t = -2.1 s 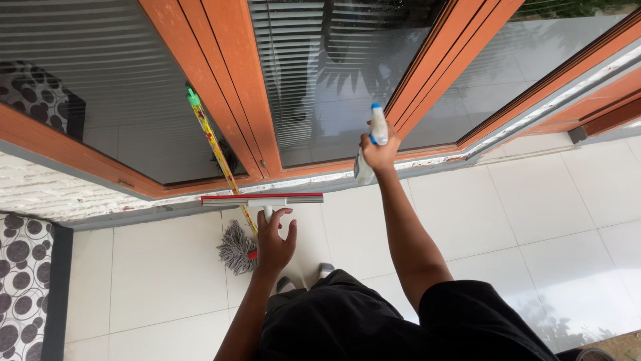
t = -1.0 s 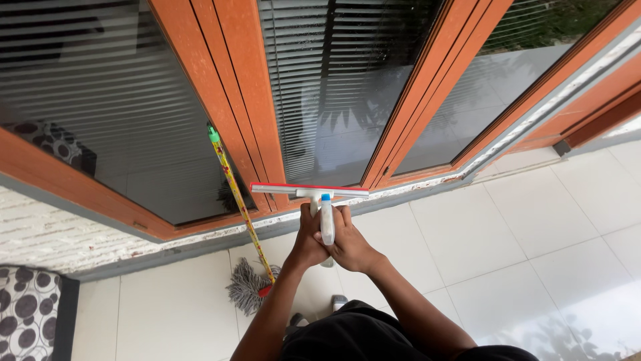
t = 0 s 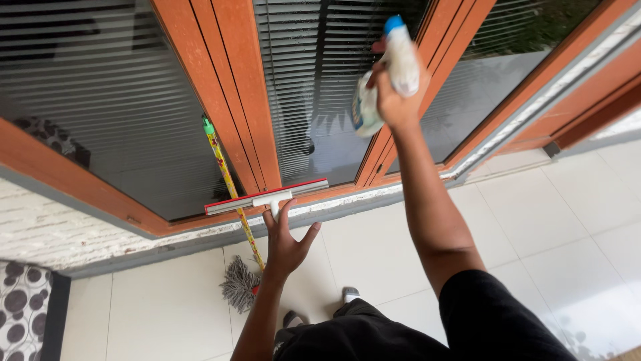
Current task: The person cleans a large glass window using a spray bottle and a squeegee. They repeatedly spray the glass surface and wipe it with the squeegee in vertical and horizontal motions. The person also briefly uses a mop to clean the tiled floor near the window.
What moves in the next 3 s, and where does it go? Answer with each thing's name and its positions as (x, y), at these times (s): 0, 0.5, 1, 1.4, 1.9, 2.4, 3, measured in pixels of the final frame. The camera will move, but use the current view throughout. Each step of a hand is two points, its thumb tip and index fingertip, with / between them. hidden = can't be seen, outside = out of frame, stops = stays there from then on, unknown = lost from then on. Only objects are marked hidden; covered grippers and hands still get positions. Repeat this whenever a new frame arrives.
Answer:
white spray bottle with blue nozzle: (389, 80) (342, 219) (345, 95) (342, 115) (353, 154) (336, 205) (336, 212)
white squeegee with red blade: (272, 201) (299, 200) (262, 222) (258, 202) (271, 185) (321, 175) (323, 175)
left hand: (318, 227)/(294, 200) (345, 238)/(322, 199) (322, 222)/(282, 207) (319, 209)/(283, 192) (335, 210)/(300, 179) (347, 209)/(339, 188) (345, 219)/(340, 183)
right hand: (384, 69)/(382, 46) (329, 225)/(328, 204) (333, 83)/(332, 75) (332, 105)/(326, 94) (342, 151)/(340, 140) (323, 227)/(334, 188) (330, 177)/(317, 182)

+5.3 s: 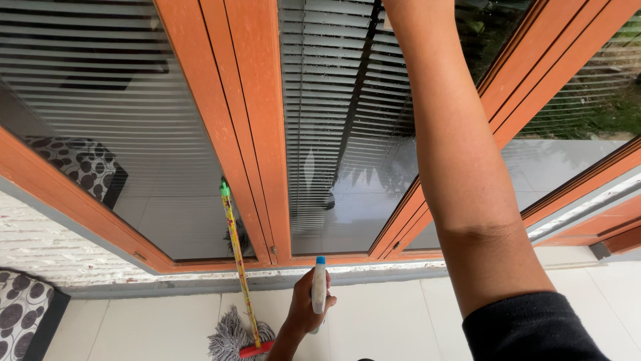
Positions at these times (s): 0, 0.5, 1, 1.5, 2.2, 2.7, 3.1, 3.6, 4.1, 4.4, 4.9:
white spray bottle with blue nozzle: (319, 291) (325, 296) (325, 300) (324, 304) (317, 315) (311, 314) (307, 315) (306, 325) (305, 341) (305, 346) (308, 349)
white squeegee with red blade: hidden hidden (366, 102) (361, 134) (369, 105) (366, 103) (366, 112) (363, 141) (353, 174) (351, 191) hidden
left hand: (336, 300)/(329, 285) (342, 306)/(335, 290) (342, 310)/(335, 294) (339, 314)/(333, 299) (332, 324)/(328, 308) (326, 322)/(321, 306) (321, 324)/(318, 308) (319, 331)/(315, 314) (317, 343)/(312, 326) stops

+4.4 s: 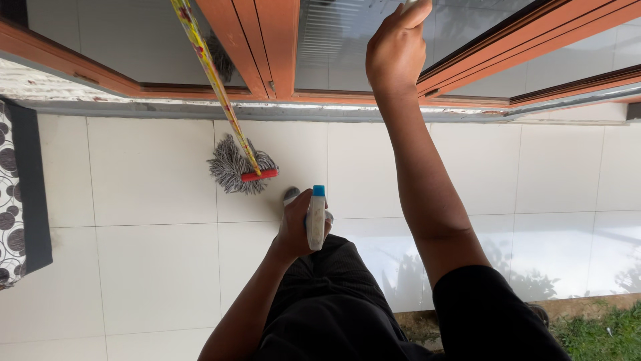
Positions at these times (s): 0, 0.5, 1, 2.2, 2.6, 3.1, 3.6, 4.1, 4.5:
white spray bottle with blue nozzle: (316, 222) (318, 219) (324, 189) (324, 193) (324, 194) (324, 195) (324, 195) (326, 200) (326, 202)
white squeegee with red blade: (409, 4) hidden hidden (366, 78) (363, 83) (361, 86) (356, 94) (348, 101) (345, 105)
left hand: (328, 218)/(325, 207) (330, 215)/(324, 202) (340, 179)/(328, 179) (335, 184)/(329, 180) (334, 187)/(329, 183) (334, 189)/(330, 183) (335, 191)/(329, 185) (339, 202)/(331, 189) (337, 204)/(330, 191)
right hand: (396, 15)/(410, 11) (388, 44)/(401, 37) (380, 58)/(398, 51) (356, 83)/(369, 77) (352, 88)/(364, 83) (351, 93)/(361, 88) (346, 105)/(356, 100) (340, 114)/(348, 109) (337, 119)/(345, 114)

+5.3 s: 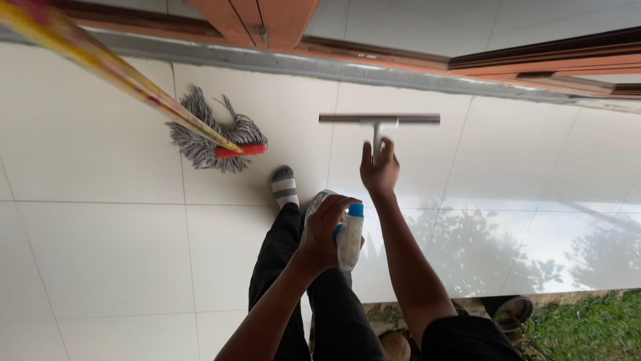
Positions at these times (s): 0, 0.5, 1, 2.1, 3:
white spray bottle with blue nozzle: (346, 236) (459, 329) outside (385, 226) (465, 317)
white squeegee with red blade: (379, 123) (401, 186) (473, 243) outside (453, 242)
left hand: (363, 234)/(358, 200) (467, 330)/(531, 281) outside (403, 230)/(414, 218) (473, 322)/(538, 310)
right hand: (368, 143)/(378, 138) (417, 229)/(429, 226) (459, 258)/(467, 249) (610, 346)/(620, 341) (450, 260)/(465, 255)

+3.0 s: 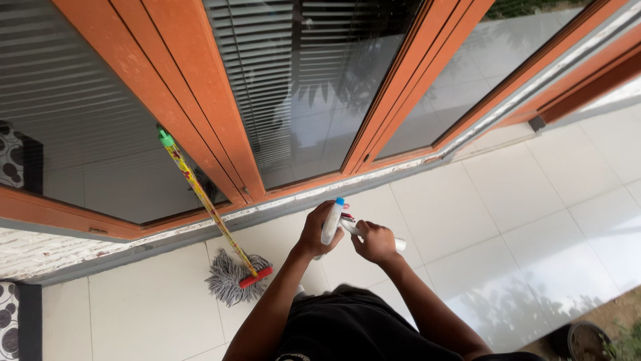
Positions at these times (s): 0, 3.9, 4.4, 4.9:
white spray bottle with blue nozzle: (330, 225) (340, 221) (345, 222) (350, 224)
left hand: (339, 228)/(345, 208) (353, 215)/(349, 209) (357, 217)/(353, 212) (362, 219)/(357, 214)

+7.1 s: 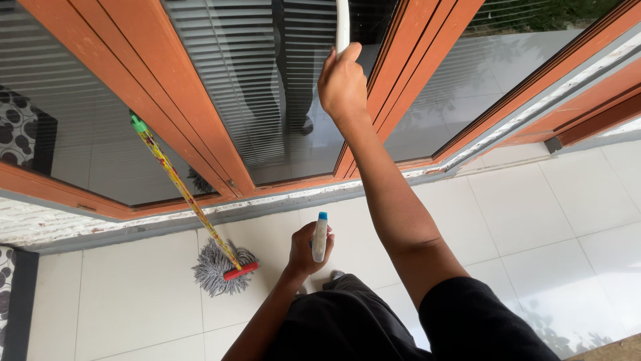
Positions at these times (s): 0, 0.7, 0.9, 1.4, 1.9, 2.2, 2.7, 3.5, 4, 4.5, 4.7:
white spray bottle with blue nozzle: (319, 240) (317, 250) (317, 254) (310, 252) (310, 259) (308, 260) (305, 264) (309, 262) stops
white squeegee with red blade: (343, 24) (338, 62) (337, 75) (333, 107) (330, 123) (332, 131) (332, 146) (330, 158) (327, 162) (327, 168) (327, 171)
left hand: (333, 237)/(329, 231) (331, 245)/(328, 240) (330, 247)/(327, 243) (324, 242)/(320, 239) (323, 248)/(319, 244) (322, 251)/(316, 245) (319, 257)/(313, 251) stops
right hand: (331, 50)/(343, 59) (326, 84)/(339, 90) (326, 92)/(337, 97) (324, 121)/(333, 123) (322, 137)/(329, 140) (323, 143)/(329, 145) (324, 156)/(330, 158) (322, 168)/(328, 168) (320, 174)/(325, 174) (319, 177)/(324, 178) (319, 179)/(324, 181)

